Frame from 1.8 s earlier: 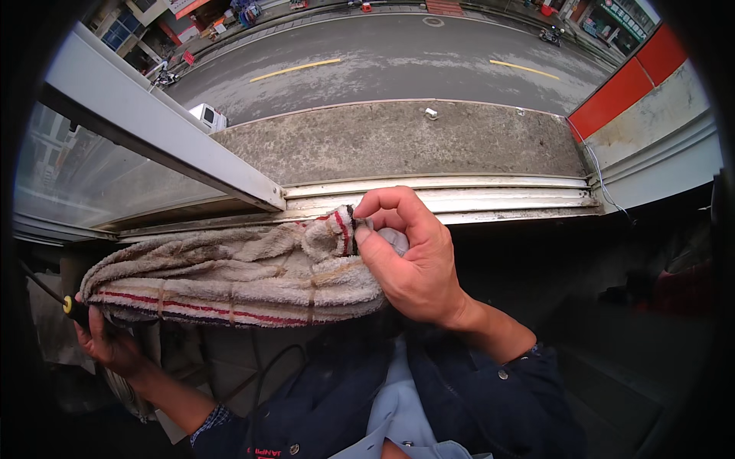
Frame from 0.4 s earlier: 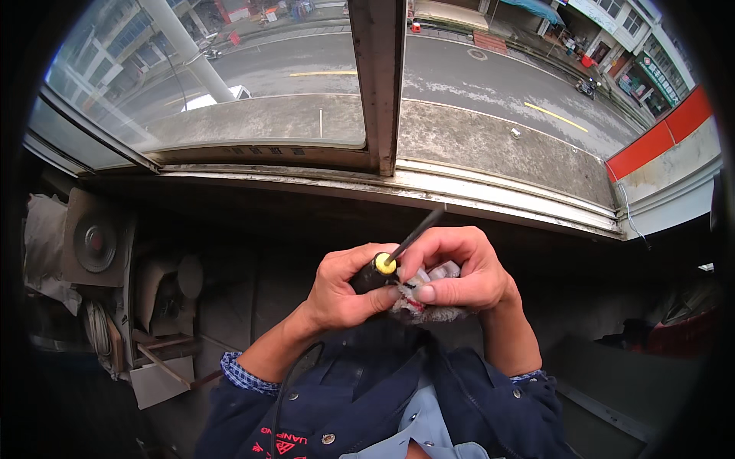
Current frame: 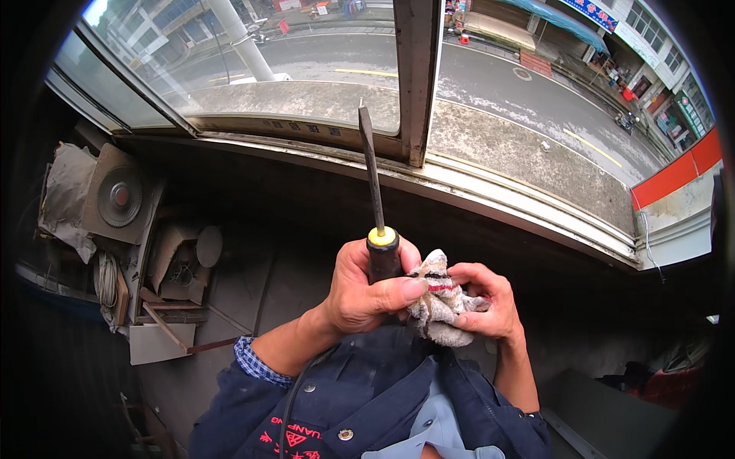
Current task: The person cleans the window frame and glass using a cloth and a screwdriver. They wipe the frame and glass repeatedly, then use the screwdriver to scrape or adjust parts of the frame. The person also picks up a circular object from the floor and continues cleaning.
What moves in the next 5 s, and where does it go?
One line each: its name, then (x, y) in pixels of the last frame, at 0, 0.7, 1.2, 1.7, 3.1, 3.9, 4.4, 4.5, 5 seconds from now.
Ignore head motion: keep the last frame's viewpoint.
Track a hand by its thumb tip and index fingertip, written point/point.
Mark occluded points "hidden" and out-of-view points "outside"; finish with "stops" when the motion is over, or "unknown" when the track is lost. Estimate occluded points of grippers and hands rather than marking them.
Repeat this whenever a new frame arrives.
striped beige cloth: (441, 301) (271, 202) (230, 165) (235, 176) (378, 211) (384, 221) (433, 247) (440, 244) (396, 229)
black and yellow flathead screwdriver: (380, 224) (172, 177) (205, 136) (220, 143) (359, 175) (383, 177) (438, 204) (449, 213) (406, 208)
left hand: (420, 283)/(414, 271) (211, 170)/(199, 169) (209, 142)/(201, 130) (219, 152)/(219, 136) (344, 189)/(342, 153) (361, 195)/(370, 161) (417, 220)/(430, 179) (424, 223)/(436, 181) (379, 215)/(386, 177)
right hand: (449, 320)/(447, 274) (310, 238)/(309, 219) (229, 152)/(252, 140) (229, 158)/(251, 146) (396, 215)/(405, 198) (391, 216)/(401, 194) (444, 227)/(451, 206) (453, 230)/(459, 209) (405, 225)/(410, 204)

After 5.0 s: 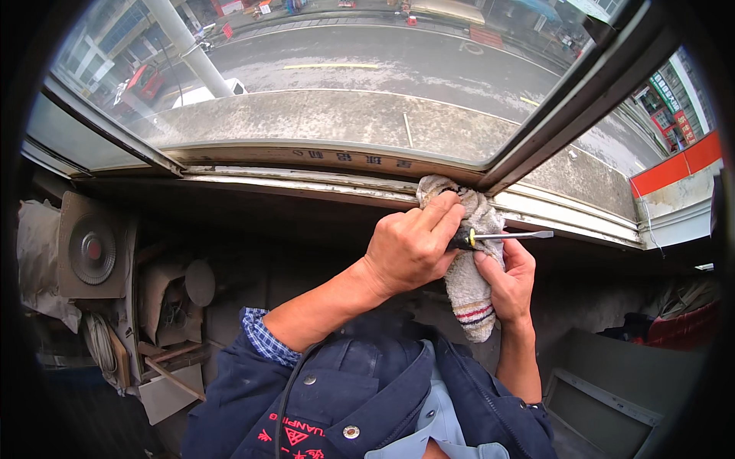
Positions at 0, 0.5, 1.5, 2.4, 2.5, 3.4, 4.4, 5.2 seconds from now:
striped beige cloth: (469, 259) (333, 249) (367, 241) (383, 246) (395, 247) (509, 266) (578, 262) (606, 265)
black and yellow flathead screwdriver: (479, 238) (320, 209) (263, 201) (300, 190) (326, 192) (503, 215) (604, 231) (627, 241)
left hand: (444, 245)/(457, 209) (307, 213)/(307, 185) (265, 229)/(242, 191) (287, 204)/(284, 177) (313, 205)/(310, 179) (492, 226)/(483, 212) (599, 240)/(588, 225) (626, 244)/(615, 232)
right hand: (475, 253)/(475, 230) (344, 251)/(343, 215) (391, 237)/(384, 213) (398, 236)/(390, 218) (410, 238)/(402, 222) (520, 261)/(510, 247) (590, 252)/(581, 250) (618, 253)/(610, 255)

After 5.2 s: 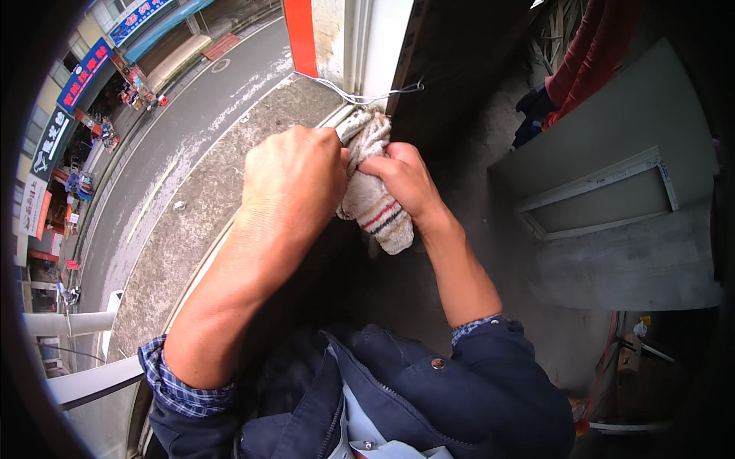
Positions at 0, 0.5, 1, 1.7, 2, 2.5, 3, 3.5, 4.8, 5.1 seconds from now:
striped beige cloth: (367, 189) (363, 183) (360, 186) (391, 205) (427, 228) (435, 238) (394, 232) (330, 206) (329, 221) (333, 219)
black and yellow flathead screwdriver: (346, 150) (341, 141) (338, 149) (370, 185) (375, 227) (345, 233) (293, 249) (213, 263) (233, 216) (257, 229)
left hand: (347, 156)/(315, 169) (349, 153)/(316, 163) (343, 162)/(310, 170) (372, 203)/(337, 206) (366, 242)/(335, 242) (342, 251)/(316, 241) (293, 271)/(274, 261) (219, 280)/(206, 276) (233, 240)/(217, 228) (253, 248)/(232, 245)
right hand: (366, 161)/(363, 171) (364, 149)/(366, 159) (362, 154)/(365, 165) (400, 199)/(393, 189) (449, 220)/(443, 216) (445, 217)/(435, 208) (410, 185)/(385, 163) (344, 156)/(324, 136) (345, 202)/(337, 181) (344, 198)/(339, 178)

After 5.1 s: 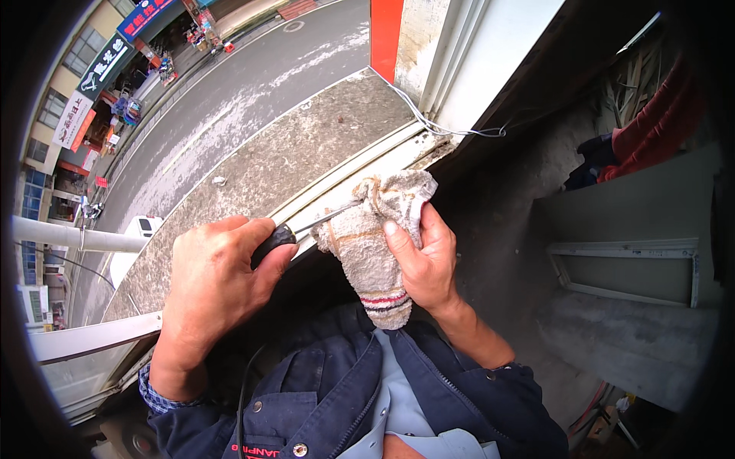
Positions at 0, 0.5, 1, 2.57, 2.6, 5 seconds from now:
striped beige cloth: (371, 239) (394, 231) (412, 206) (450, 264) (449, 268) (378, 224)
black and yellow flathead screwdriver: (293, 234) (333, 214) (387, 176) (379, 241) (384, 247) (330, 206)
left hand: (284, 253)/(264, 244) (330, 233)/(304, 227) (379, 190)/(355, 188) (371, 259)/(347, 248) (375, 263)/(353, 250) (309, 231)/(314, 196)
right hand: (388, 222)/(387, 198) (396, 228)/(405, 191) (426, 181)/(419, 170) (463, 252)/(461, 237) (464, 257)/(462, 241) (361, 242)/(377, 212)

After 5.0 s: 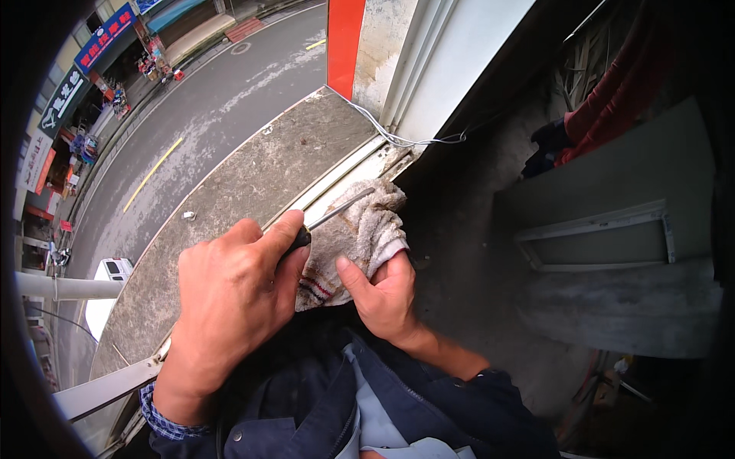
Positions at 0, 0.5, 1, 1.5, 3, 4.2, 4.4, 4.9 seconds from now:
striped beige cloth: (354, 241) (351, 246) (368, 236) (377, 227) (376, 220) (429, 249) (426, 239) (408, 251)
black and yellow flathead screwdriver: (309, 229) (308, 222) (336, 212) (345, 204) (346, 190) (347, 203) (334, 194) (330, 205)
left hand: (291, 257)/(292, 221) (287, 249)/(292, 222) (310, 243)/(311, 211) (328, 235)/(325, 207) (328, 213)/(326, 197) (331, 225)/(333, 200) (315, 216)/(316, 192) (314, 226)/(311, 208)
right hand: (340, 260)/(352, 230) (340, 267)/(349, 234) (353, 245)/(365, 213) (358, 238)/(374, 205) (376, 217)/(385, 191) (456, 232)/(453, 213) (439, 234)/(444, 204) (423, 245)/(423, 218)

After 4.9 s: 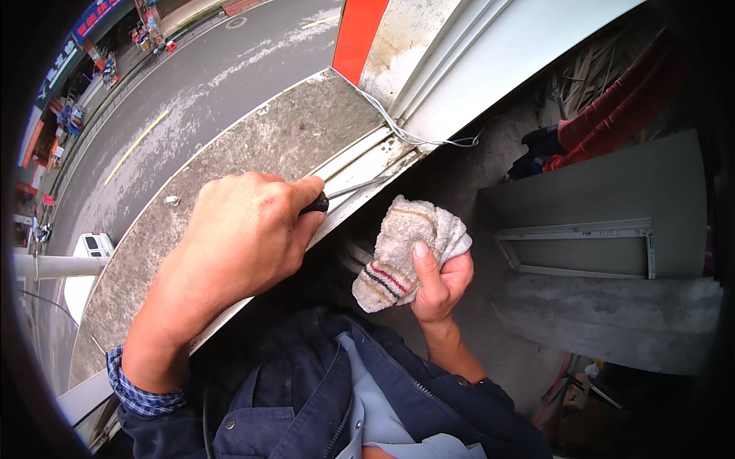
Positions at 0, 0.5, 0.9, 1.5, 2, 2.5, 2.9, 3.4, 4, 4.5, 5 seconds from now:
striped beige cloth: (404, 250) (391, 236) (377, 234) (375, 232) (374, 229) (375, 230) (376, 229) (376, 230) (374, 229) (381, 236) (411, 239)
black and yellow flathead screwdriver: (327, 199) (321, 183) (347, 166) (350, 167) (350, 165) (352, 166) (351, 164) (332, 167) (351, 165) (346, 177) (363, 226)
left hand: (309, 220)/(306, 200) (303, 205)/(304, 176) (327, 189)/(328, 159) (332, 190)/(338, 157) (324, 192)/(335, 151) (335, 189)/(338, 152) (332, 187)/(339, 155) (313, 188)/(324, 156) (334, 188)/(338, 156) (322, 205)/(339, 167) (332, 245)/(350, 213)
right hand: (420, 245)/(422, 217) (397, 235)/(403, 203) (368, 235)/(381, 202) (366, 232)/(377, 198) (363, 229)/(376, 195) (365, 229)/(379, 195) (369, 227)/(380, 194) (370, 228)/(376, 195) (369, 227)/(377, 194) (381, 233)/(386, 203) (417, 230)/(420, 210)

